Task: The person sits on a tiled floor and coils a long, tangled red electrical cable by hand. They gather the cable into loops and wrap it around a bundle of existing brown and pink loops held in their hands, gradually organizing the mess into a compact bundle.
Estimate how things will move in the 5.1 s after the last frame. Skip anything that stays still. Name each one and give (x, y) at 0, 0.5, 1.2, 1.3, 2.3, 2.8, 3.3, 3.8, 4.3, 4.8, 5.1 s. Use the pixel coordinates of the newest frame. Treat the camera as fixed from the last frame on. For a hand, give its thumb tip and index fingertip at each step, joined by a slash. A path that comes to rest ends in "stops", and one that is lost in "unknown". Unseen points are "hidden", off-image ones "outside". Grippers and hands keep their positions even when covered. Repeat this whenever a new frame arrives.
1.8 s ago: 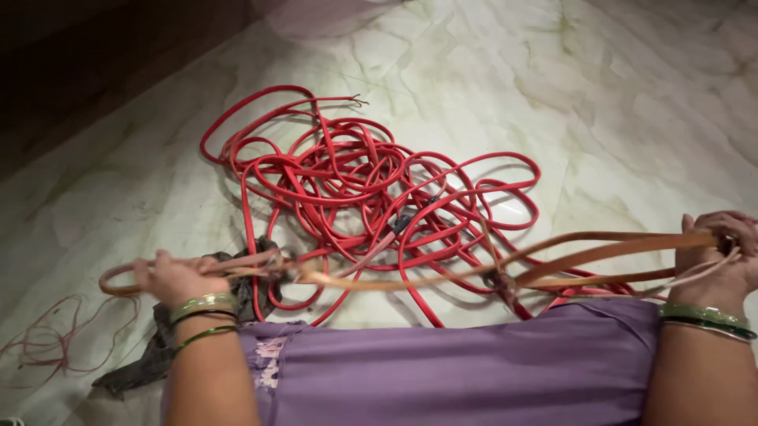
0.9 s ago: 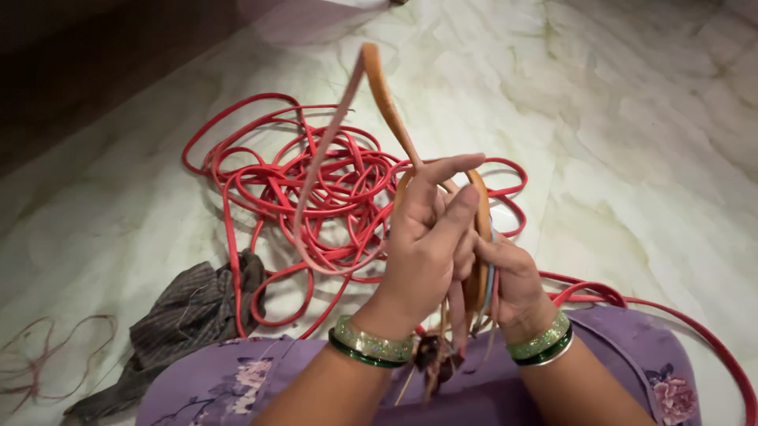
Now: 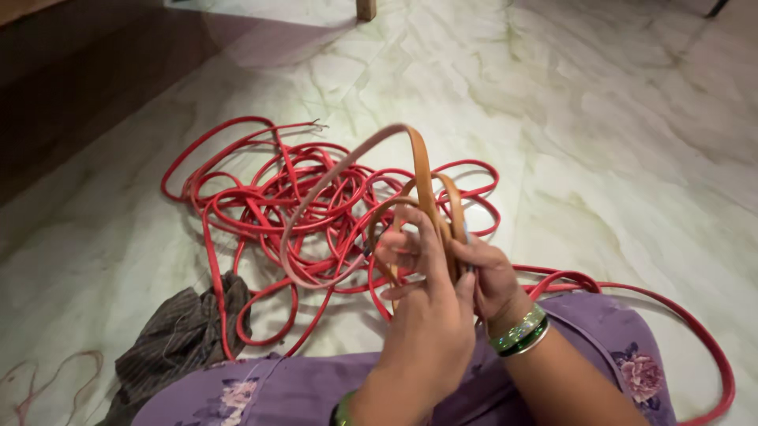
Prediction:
long red electrical cable with brown and pink looped end: (436, 225) (424, 257) (348, 332) (355, 323) (433, 265) (422, 264) (417, 267) (404, 256) (404, 280) (395, 269) (407, 279)
left hand: (474, 276)/(416, 210) (360, 305)/(361, 231) (359, 279)/(312, 300) (354, 268)/(312, 290) (412, 292)/(346, 265) (320, 279)/(319, 273) (356, 284)/(334, 260) (332, 263)/(314, 262) (331, 267)/(311, 275) (334, 254)/(312, 261) (362, 288)/(325, 250)
right hand: (457, 243)/(400, 209) (430, 293)/(372, 256) (395, 393)/(346, 378) (400, 350)/(345, 342) (539, 242)/(469, 222) (527, 215)/(491, 219) (501, 230)/(469, 233) (480, 251)/(453, 259) (493, 272)/(463, 289) (467, 250)/(449, 261) (476, 271)/(446, 273)

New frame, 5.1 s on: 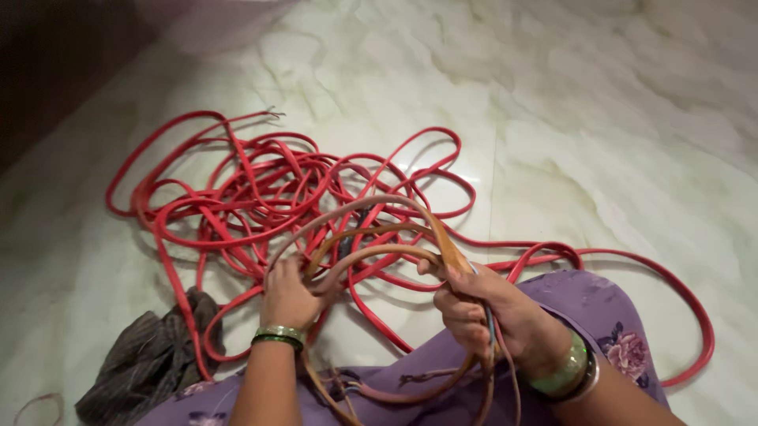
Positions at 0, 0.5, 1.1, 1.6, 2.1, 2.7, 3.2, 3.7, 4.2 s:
long red electrical cable with brown and pink looped end: (385, 272) (361, 370) (357, 375) (538, 275) (474, 225) (554, 234) (535, 231) (470, 271) (465, 267)
left hand: (340, 282)/(297, 246) (381, 314)/(323, 279) (328, 292)/(295, 290) (303, 268)/(308, 276) (272, 260)/(304, 273) (287, 248)/(323, 247) (95, 296)/(64, 267) (176, 299)/(193, 320) (79, 311)/(44, 355)
right hand: (454, 264)/(422, 268) (395, 396)/(325, 416) outside outside/(684, 18) (586, 100)/(552, 73) outside/(714, 111) (667, 121)/(648, 145) (504, 151)/(474, 143) (491, 157)/(438, 146)

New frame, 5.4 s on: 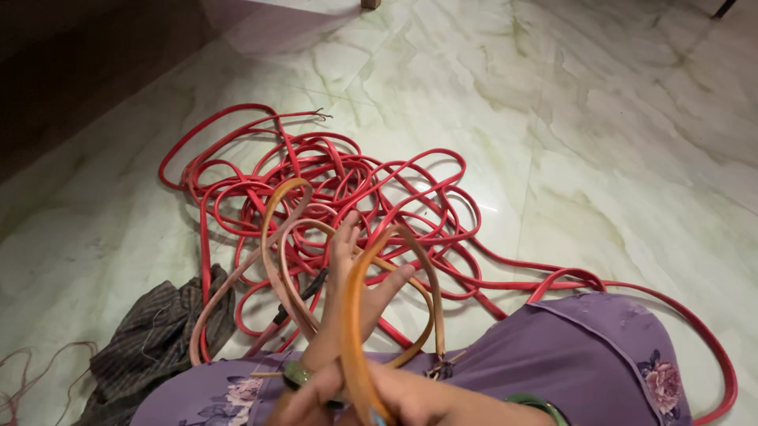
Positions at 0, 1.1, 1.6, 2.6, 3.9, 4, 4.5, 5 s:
long red electrical cable with brown and pink looped end: (361, 290) (481, 285) (420, 274) (375, 287) (393, 284) (395, 290) (371, 315) (439, 237)
left hand: (413, 268)/(354, 208) (426, 314)/(427, 314) (408, 376)/(393, 380) (356, 293)/(352, 252) (412, 293)/(373, 287) (418, 300)/(383, 288) (400, 292)/(353, 290) (356, 270)/(362, 249)
right hand: outside/(301, 395) (582, 182)/(594, 159) (373, 323)/(359, 308) (379, 291)/(365, 300) (392, 313)/(385, 248) (391, 326)/(393, 284) (387, 314)/(389, 316) (581, 201)/(560, 244)

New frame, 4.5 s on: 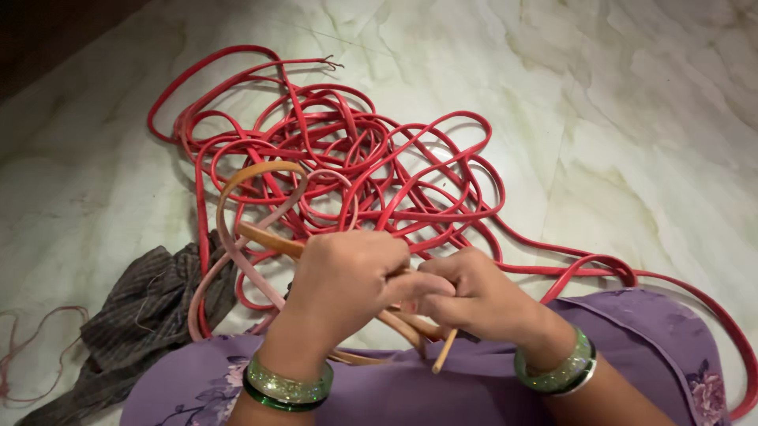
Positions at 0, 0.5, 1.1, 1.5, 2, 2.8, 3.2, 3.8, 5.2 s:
long red electrical cable with brown and pink looped end: (403, 310) (500, 229) (492, 181) (472, 188) (406, 196) (434, 296) (437, 311) (419, 321) (506, 258)
left hand: (444, 289)/(385, 280) (389, 258)/(392, 229) (388, 235)/(429, 224) (407, 231)/(463, 251) (347, 219)/(358, 231) (407, 249)/(391, 243) (433, 292)/(416, 277) (424, 287)/(409, 256) (411, 246)/(431, 227)
right hand: (420, 307)/(420, 309) (724, 203)/(677, 256) (644, 206)/(586, 244) (577, 235)/(535, 269) (483, 235)/(460, 263) (432, 266)/(438, 209) (433, 309)/(442, 255) (423, 288)/(441, 279) (584, 220)/(585, 223)

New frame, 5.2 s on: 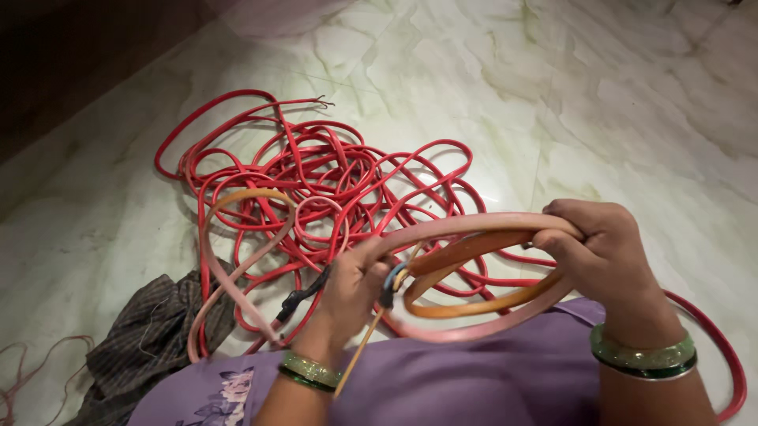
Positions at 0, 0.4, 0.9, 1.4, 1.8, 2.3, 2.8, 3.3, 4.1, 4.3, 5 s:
long red electrical cable with brown and pink looped end: (474, 270) (472, 249) (450, 243) (408, 243) (459, 207) (443, 204) (454, 194) (466, 194) (420, 199) (411, 201) (408, 198)
left hand: (387, 262)/(409, 245) (379, 256)/(400, 243) (399, 263)/(396, 259) (363, 242)/(351, 240) (406, 260)/(404, 251) (403, 266)/(398, 247) (316, 232)/(321, 254) (354, 250)/(379, 241) (376, 250)/(384, 256) (378, 260)/(392, 254) (357, 242)/(354, 228)
right hand: (538, 233)/(540, 237) (534, 212)/(539, 220) (538, 201)/(516, 224) (500, 209)/(479, 235) (577, 191)/(540, 222) (556, 193)/(521, 228) (573, 194)/(534, 226) (590, 195)/(544, 230) (516, 235)/(485, 256) (511, 240)/(479, 255) (494, 239)/(460, 255)

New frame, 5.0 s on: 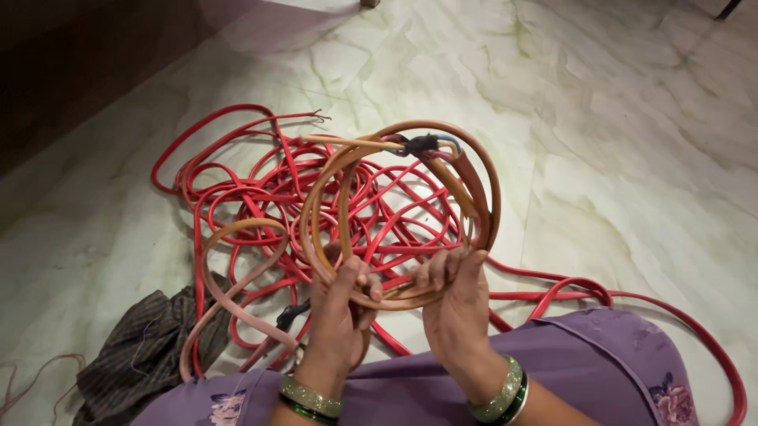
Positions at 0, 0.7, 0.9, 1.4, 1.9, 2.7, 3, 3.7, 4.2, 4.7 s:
long red electrical cable with brown and pink looped end: (400, 215) (416, 258) (425, 272) (420, 271) (424, 277) (452, 231) (428, 235) (373, 255) (358, 309) (368, 354)
left hand: (352, 259)/(349, 245) (371, 272)/(359, 258) (377, 279)/(368, 267) (387, 282)/(370, 264) (336, 266)/(329, 237) (383, 312)/(362, 303) (306, 241)/(320, 258) (307, 239)/(306, 243) (306, 262)/(308, 259) (352, 302)/(347, 294)
right hand: (485, 255)/(452, 271) (474, 242)/(477, 196) (477, 252)/(465, 215) (482, 223)/(469, 237) (481, 227)/(462, 238) (566, 201)/(530, 211) (533, 210)/(508, 214) (468, 254)/(446, 259) (409, 291)/(398, 254) (437, 364)/(413, 283)

